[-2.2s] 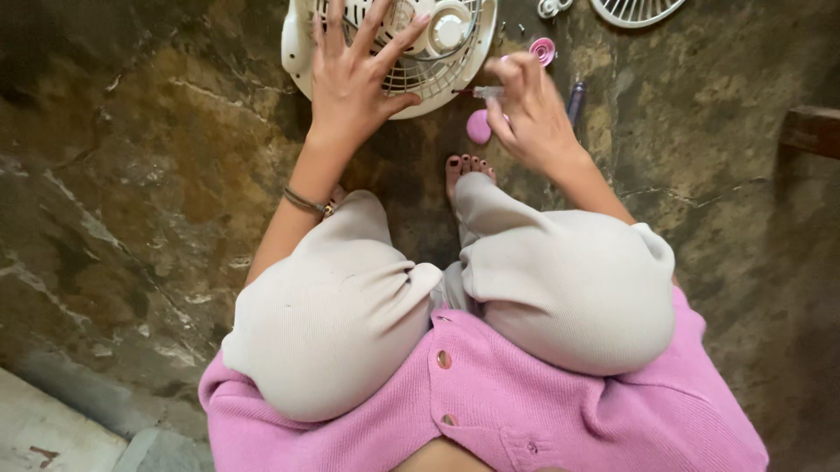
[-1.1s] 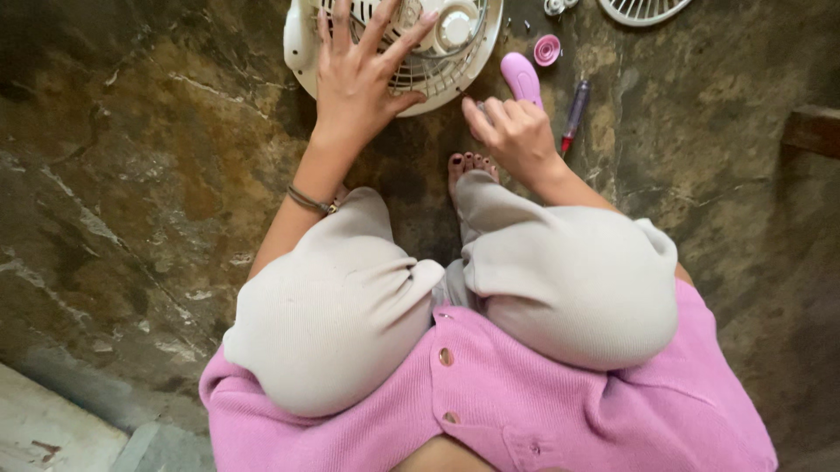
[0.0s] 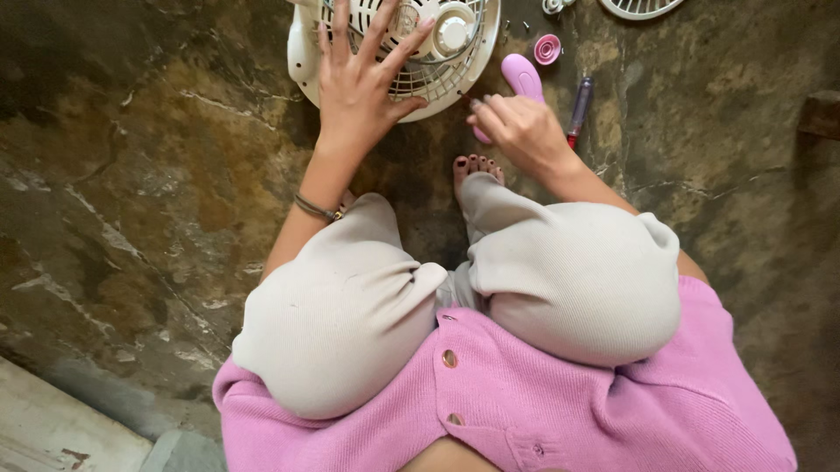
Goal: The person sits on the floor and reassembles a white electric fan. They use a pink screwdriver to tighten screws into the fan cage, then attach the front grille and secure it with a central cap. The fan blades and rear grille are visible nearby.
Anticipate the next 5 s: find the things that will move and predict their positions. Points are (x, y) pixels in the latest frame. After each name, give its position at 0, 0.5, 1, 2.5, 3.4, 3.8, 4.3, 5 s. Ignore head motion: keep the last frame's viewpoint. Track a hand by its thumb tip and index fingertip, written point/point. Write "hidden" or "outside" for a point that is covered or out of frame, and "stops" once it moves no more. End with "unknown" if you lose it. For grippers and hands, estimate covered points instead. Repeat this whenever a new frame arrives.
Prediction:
clear-handled screwdriver with red shaft: (482, 104) (485, 96) (488, 99) (490, 105) (486, 102) (495, 97) (489, 98) (499, 108)
right hand: (467, 120)/(476, 108) (488, 114)/(486, 105) (497, 118)/(489, 102) (485, 127)/(500, 102) (502, 122)/(492, 103) (493, 113)/(512, 83) (496, 96)/(516, 101) (501, 123)/(512, 106)

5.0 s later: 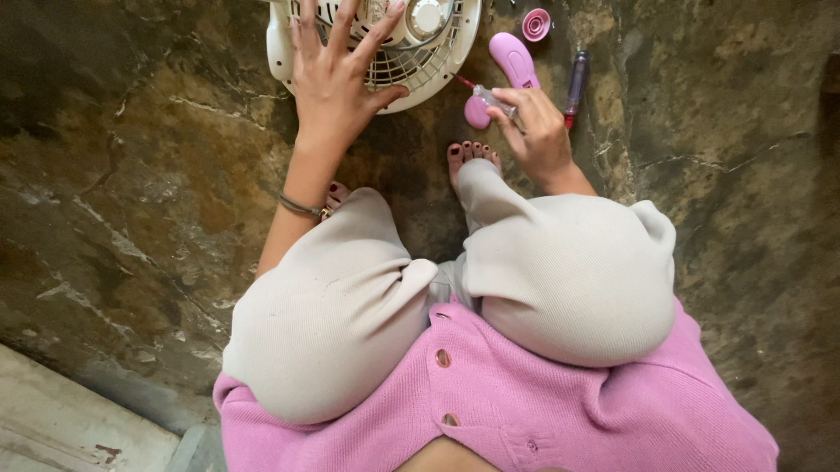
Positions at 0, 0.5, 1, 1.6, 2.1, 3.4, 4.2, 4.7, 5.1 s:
white electric fan body: (375, 31) (375, 31) (375, 31) (375, 31) (375, 31) (374, 39) (451, 59) (372, 42) (324, 52)
clear-handled screwdriver with red shaft: (486, 96) (476, 100) (467, 101) (479, 94) (464, 109) (489, 73) hidden hidden (479, 71)
left hand: (397, 90)/(394, 12) (397, 89)/(397, 15) (398, 85)/(397, 11) (398, 93)/(395, 11) (398, 92)/(395, 14) (307, 7)/outside (403, 133)/(380, 96) (342, 104)/(278, 39) (254, 64)/(236, 27)
right hand: (489, 111)/(499, 92) (478, 115)/(486, 96) (462, 114)/(471, 96) (472, 103)/(488, 87) (456, 120)/(468, 107) (483, 31)/(470, 32) outside outside (418, 28)/(412, 23)

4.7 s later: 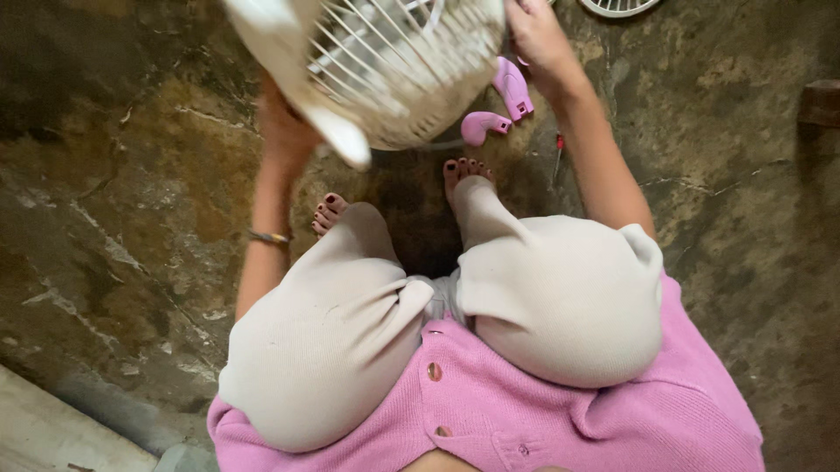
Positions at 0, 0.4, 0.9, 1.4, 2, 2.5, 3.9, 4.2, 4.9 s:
white electric fan body: (381, 63) (334, 71) (351, 71) (377, 67) (388, 57) (391, 51) (386, 41) stops
clear-handled screwdriver with red shaft: hidden (481, 94) (508, 72) (492, 115) (498, 108) (495, 114) (491, 119) (485, 122) (463, 116)
left hand: (348, 121)/(291, 57) (265, 79)/(249, 44) (271, 69)/(278, 50) (325, 67)/(279, 3) (385, 115)/(362, 68) (386, 110)/(364, 66) (458, 151)/(466, 102) (474, 115)/(474, 86) (458, 118)/(470, 99)
right hand: outside/(486, 10) (424, 52)/(418, 47) (492, 78)/(493, 68) (494, 125)/(499, 113) (499, 119)/(510, 105) (493, 125)/(503, 113) (477, 117)/(484, 101) (471, 119)/(483, 105) (491, 141)/(456, 129)

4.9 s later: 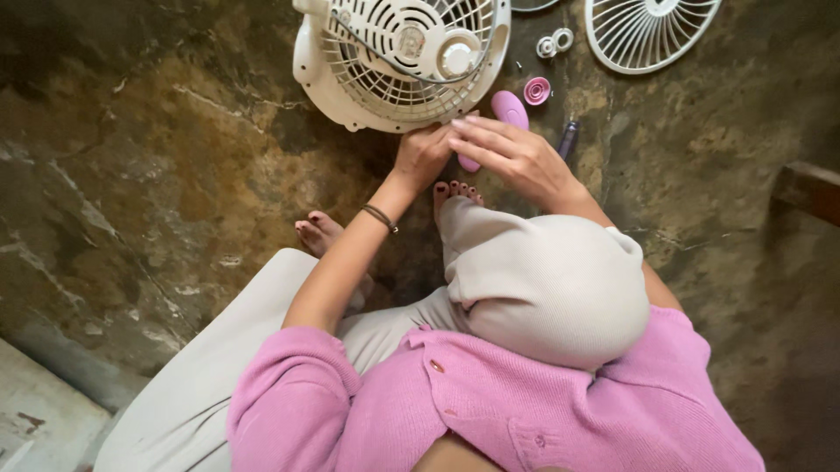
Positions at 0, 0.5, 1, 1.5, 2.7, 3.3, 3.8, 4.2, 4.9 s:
clear-handled screwdriver with red shaft: (467, 128) (481, 128) (475, 144) (480, 119) (511, 109) (479, 126) (467, 119) (473, 109) (476, 113)
left hand: (457, 131)/(471, 114) (474, 137)/(472, 117) (456, 140)/(470, 118) (467, 143)/(450, 122) (432, 129)/(437, 108) (429, 128)/(438, 108) (431, 129)/(436, 106) (461, 112)/(464, 90) (474, 117)/(471, 101)
right hand: (489, 156)/(459, 140) (472, 133)/(484, 128) (484, 155)/(471, 147) (476, 132)/(493, 122) (511, 114)/(528, 109) (477, 141)/(484, 123) (448, 110)/(476, 115) (457, 121)/(491, 108) (457, 107)/(486, 107)

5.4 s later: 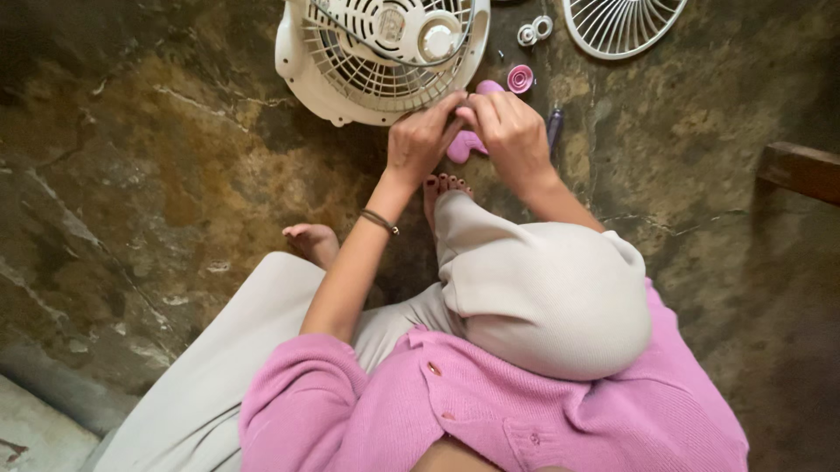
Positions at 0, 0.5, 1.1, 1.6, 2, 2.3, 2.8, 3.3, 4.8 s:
white electric fan body: (383, 42) (383, 42) (383, 33) (369, 28) (367, 26) (364, 28) (364, 32) (370, 34) (370, 38)
clear-handled screwdriver with red shaft: (465, 110) (462, 109) (458, 109) (604, 85) (560, 73) (536, 77) (504, 63) hidden (471, 93)
left hand: (462, 118)/(458, 94) (450, 116)/(459, 93) (441, 60)/(428, 12) (405, 97)/(427, 15) (382, 108)/(417, 32) (382, 109)/(418, 34) (386, 103)/(423, 41) (389, 102)/(423, 42) (394, 104)/(428, 39)
right hand: (465, 116)/(477, 105) (470, 140)/(458, 116) (453, 122)/(469, 108) (661, 61)/(644, 69) (549, 60)/(550, 52) (474, 51)/(487, 40) (477, 65)/(481, 57) (444, 93)/(448, 86) (474, 101)/(479, 79)

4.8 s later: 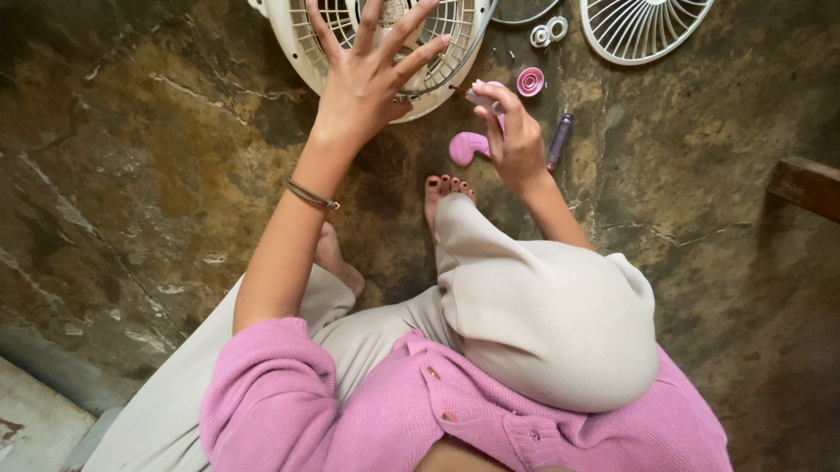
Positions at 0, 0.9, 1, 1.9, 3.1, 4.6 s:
white electric fan body: (378, 37) (378, 25) (366, 27) stops
clear-handled screwdriver with red shaft: (480, 100) (459, 94) (463, 89) hidden (459, 94) (499, 89)
left hand: (400, 104)/(439, 41) (418, 110)/(438, 37) (431, 113)/(432, 62) (451, 113)/(456, 90) (457, 110)/(462, 87) (437, 44)/outside
right hand: (483, 107)/(489, 86) (449, 103)/(446, 75) (453, 96)/(454, 67) (472, 127)/(462, 103) (469, 123)/(468, 98) (513, 91)/(530, 91)

